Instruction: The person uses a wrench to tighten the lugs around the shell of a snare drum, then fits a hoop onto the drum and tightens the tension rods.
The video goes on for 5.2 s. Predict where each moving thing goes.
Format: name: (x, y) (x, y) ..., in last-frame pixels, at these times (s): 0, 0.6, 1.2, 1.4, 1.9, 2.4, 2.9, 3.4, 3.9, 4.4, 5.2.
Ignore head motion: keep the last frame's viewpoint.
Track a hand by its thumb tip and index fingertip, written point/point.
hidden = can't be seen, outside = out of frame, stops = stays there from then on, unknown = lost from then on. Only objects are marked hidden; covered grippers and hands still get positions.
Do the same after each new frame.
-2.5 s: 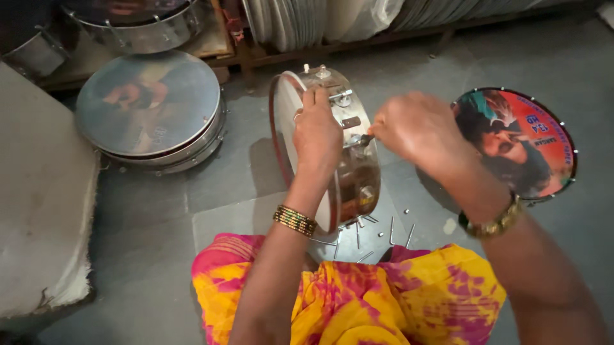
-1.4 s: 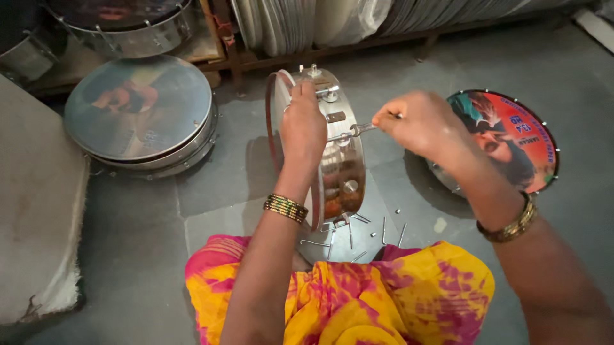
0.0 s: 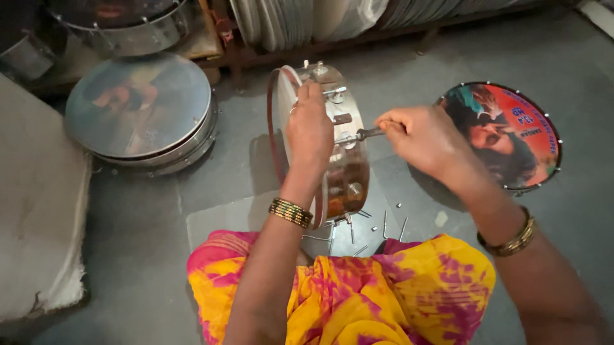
small steel wrench: (380, 131) (367, 140) (384, 139) (372, 141) (368, 129) (370, 150) (404, 205) (371, 159) (416, 163) (422, 157) (426, 163)
steel hooked tension rod: (333, 91) (337, 94) (335, 95) (337, 96) (341, 98) (337, 95) (339, 95) (341, 98) (341, 98) (344, 95) (346, 95)
left hand: (314, 108)/(317, 87) (317, 107)/(317, 86) (316, 108)/(318, 92) (318, 113)/(318, 92) (322, 118)/(324, 92) (317, 109)/(319, 92) (317, 110)/(322, 91) (321, 113)/(324, 91) (323, 113)/(324, 96) (323, 108)/(329, 88) (327, 108)/(331, 91)
right hand: (383, 126)/(377, 121) (377, 138)/(374, 137) (393, 132)/(388, 130) (375, 127)/(373, 131) (368, 113)/(368, 121) (384, 169)/(375, 153) (403, 188)/(399, 185) (365, 154)/(358, 144) (372, 157)/(365, 143) (376, 152)/(371, 142) (373, 151)/(365, 141)

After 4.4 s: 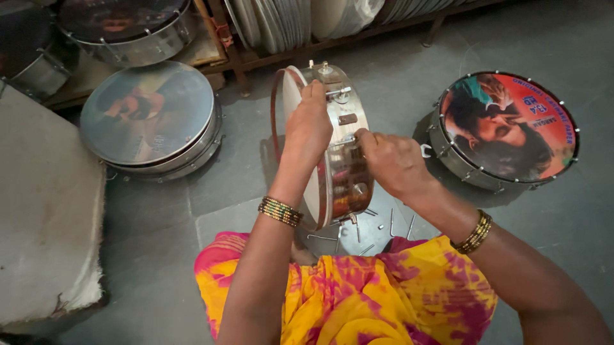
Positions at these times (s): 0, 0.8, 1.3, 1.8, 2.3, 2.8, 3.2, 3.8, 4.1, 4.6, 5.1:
chrome snare drum: (332, 147) (332, 148) (330, 149) (327, 149) (327, 148) (324, 148) (323, 148) (323, 148) (325, 143) (332, 135) (342, 137)
red drum hoop: (296, 149) (298, 150) (298, 151) (293, 153) (293, 152) (290, 150) (288, 151) (287, 152) (290, 147) (296, 137) (306, 137)
small steel wrench: (418, 150) (423, 156) (416, 151) (417, 155) (415, 148) (411, 156) (409, 155) (408, 151) (411, 146) (376, 132) (425, 147)
steel hooked tension rod: (342, 142) (342, 142) (339, 144) (336, 143) (337, 144) (333, 148) (330, 147) (330, 145) (330, 136) (345, 126) (347, 137)
steel hooked tension rod: (337, 92) (339, 93) (336, 94) (332, 94) (334, 95) (330, 96) (327, 96) (324, 94) (327, 85) (327, 81) (346, 88)
left hand: (317, 106)/(322, 86) (321, 107)/(324, 89) (318, 109)/(323, 93) (313, 107)/(318, 94) (316, 109)/(320, 91) (310, 111)/(315, 85) (306, 113)/(311, 89) (307, 109)/(313, 91) (313, 97)/(317, 77) (332, 106)/(305, 78) (345, 113)/(332, 75)
right hand: (372, 148)/(366, 137) (368, 147)/(360, 138) (364, 147)/(366, 144) (361, 148)/(362, 141) (355, 149)/(362, 143) (351, 151)/(354, 143) (350, 149)/(352, 140) (356, 148)/(356, 143) (357, 140)/(356, 131) (362, 127)/(365, 119) (366, 145)/(373, 138)

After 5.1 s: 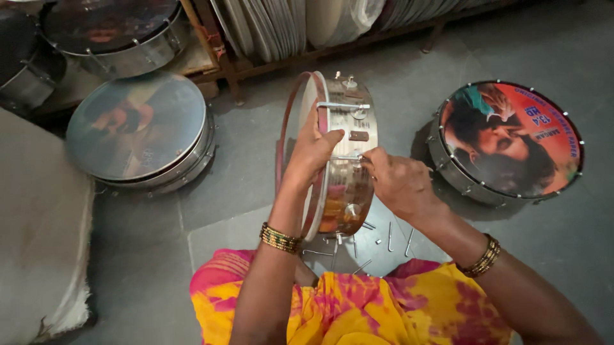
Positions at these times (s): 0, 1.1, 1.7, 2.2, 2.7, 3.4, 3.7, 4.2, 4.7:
chrome snare drum: (339, 156) (336, 160) (335, 160) (332, 159) (331, 161) (326, 165) (322, 171) (322, 178) (326, 177)
red drum hoop: (301, 156) (295, 162) (295, 160) (292, 159) (291, 162) (285, 167) (281, 176) (280, 183) (283, 183)
small steel wrench: (425, 170) (375, 173) (425, 183) (421, 181) (371, 171) (364, 187) (364, 198) (365, 208) (368, 218)
steel hooked tension rod: (344, 158) (343, 165) (342, 163) (339, 162) (338, 163) (332, 175) (329, 190) (328, 201) (329, 203)
steel hooked tension rod: (342, 105) (338, 116) (337, 114) (331, 112) (329, 115) (319, 126) (312, 141) (312, 154) (318, 155)
left hand: (342, 132)/(329, 92) (339, 140)/(317, 102) (338, 138)/(321, 97) (333, 138)/(316, 101) (333, 138)/(316, 96) (326, 150)/(311, 107) (322, 164)/(301, 121) (321, 175)/(298, 133) (322, 176)/(302, 138)
right hand: (364, 166)/(371, 159) (361, 174)/(368, 159) (364, 170)/(368, 163) (357, 169)/(362, 159) (359, 170)/(364, 153) (355, 181)/(355, 170) (351, 194)/(351, 177) (352, 207)/(350, 189) (355, 208)/(353, 194)

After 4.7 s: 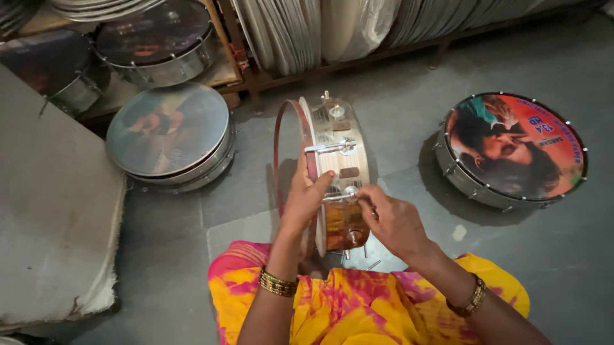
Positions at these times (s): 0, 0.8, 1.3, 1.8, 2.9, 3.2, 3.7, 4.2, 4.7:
chrome snare drum: (336, 174) (335, 174) (336, 174) (340, 170) (349, 168) (346, 172) (347, 171) (346, 171) (333, 167)
red drum hoop: (296, 179) (295, 178) (295, 179) (296, 172) (306, 166) (305, 168) (310, 165) (306, 165) (292, 163)
small steel wrench: (374, 211) (378, 214) (385, 213) (376, 204) (379, 203) (378, 204) (406, 141) (389, 149) (373, 166)
steel hooked tension rod: (339, 196) (336, 194) (329, 198) (328, 191) hidden hidden hidden hidden hidden
steel hooked tension rod: (330, 147) (328, 143) (331, 144) (342, 137) (342, 137) (360, 142) (362, 154) (350, 151) (328, 135)
left hand: (333, 173)/(315, 139) (330, 171)/(313, 137) (318, 165)/(304, 140) (313, 198)/(307, 186) (347, 207)/(346, 194) (358, 140)/(358, 119) (366, 163)/(360, 156) (357, 157)/(351, 153) (332, 136)/(326, 133)
right hand: (362, 202)/(361, 188) (360, 202)/(354, 181) (348, 198)/(345, 186) (350, 194)/(352, 180) (354, 194)/(356, 182) (356, 198)/(356, 188) (432, 81)/(417, 87) (398, 91)/(388, 97) (379, 154)/(375, 148)

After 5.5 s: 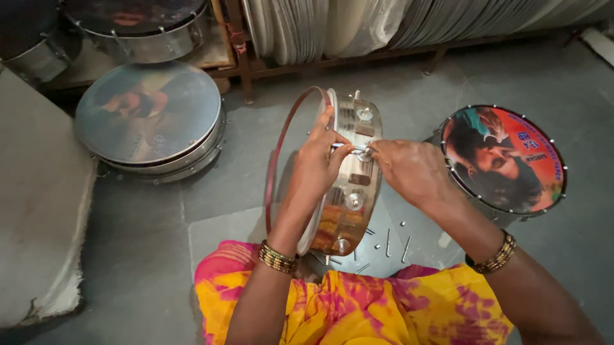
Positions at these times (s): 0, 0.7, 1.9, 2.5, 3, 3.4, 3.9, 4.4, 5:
chrome snare drum: (345, 174) (337, 173) (336, 172) (333, 175) (329, 173) (329, 172) (332, 174) (341, 177) (344, 176)
red drum hoop: (298, 168) (290, 169) (288, 170) (285, 175) (283, 174) (264, 165) (275, 154) (315, 164) (317, 163)
small steel wrench: (382, 155) (383, 120) (419, 90) (382, 128) (373, 128) (355, 127) (358, 143) (384, 139) (389, 136)
steel hooked tension rod: (350, 148) (339, 141) (337, 139) (339, 139) (334, 143) (329, 132) (331, 136) (352, 145) (358, 150)
left hand: (351, 147)/(343, 142) (339, 139)/(332, 135) (341, 137)/(332, 133) (341, 136)/(334, 135) (339, 142)/(334, 139) (327, 133)/(322, 131) (331, 135)/(310, 109) (347, 146)/(343, 142) (359, 154)/(355, 150)
right hand: (374, 154)/(378, 149) (403, 55)/(389, 60) (394, 96)/(388, 99) (390, 123)/(392, 118) (375, 121)/(382, 121) (359, 142)/(356, 126) (360, 153)/(360, 130) (392, 147)/(390, 134) (393, 129)/(391, 132)

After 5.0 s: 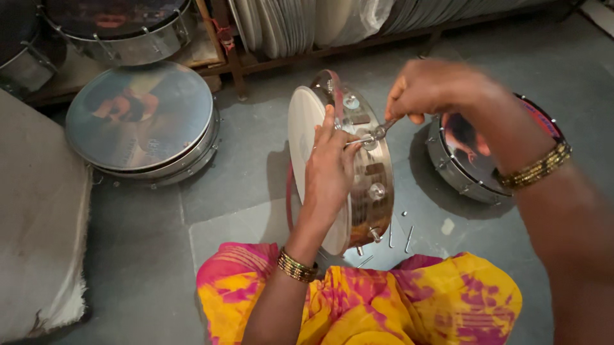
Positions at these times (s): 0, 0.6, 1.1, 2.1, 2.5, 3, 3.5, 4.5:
chrome snare drum: (345, 168) (348, 164) (368, 166) (368, 162) (370, 167) (378, 170) (369, 170) (367, 171)
red drum hoop: (317, 156) (321, 153) (342, 154) (337, 149) (337, 158) (342, 163) stops
small steel wrench: (390, 124) (393, 125) (405, 129) (397, 146) (424, 154) (423, 157) (441, 157) (428, 178)
steel hooked tension rod: (359, 141) (363, 139) (385, 142) (369, 129) (383, 138) (387, 142) (411, 154) (400, 160)
left hand: (359, 144)/(355, 140) (362, 142)/(356, 139) (382, 146)/(379, 142) (368, 130)/(353, 107) (377, 138)/(368, 125) (389, 144)/(369, 128) (371, 140)/(371, 126) (365, 140)/(354, 115)
right hand: (393, 116)/(391, 119) (393, 121)/(390, 124) (410, 124)/(411, 130) (397, 166)/(403, 137) (429, 165)/(420, 147) (411, 159)/(413, 153) (433, 165)/(430, 157) (414, 186)/(417, 169)

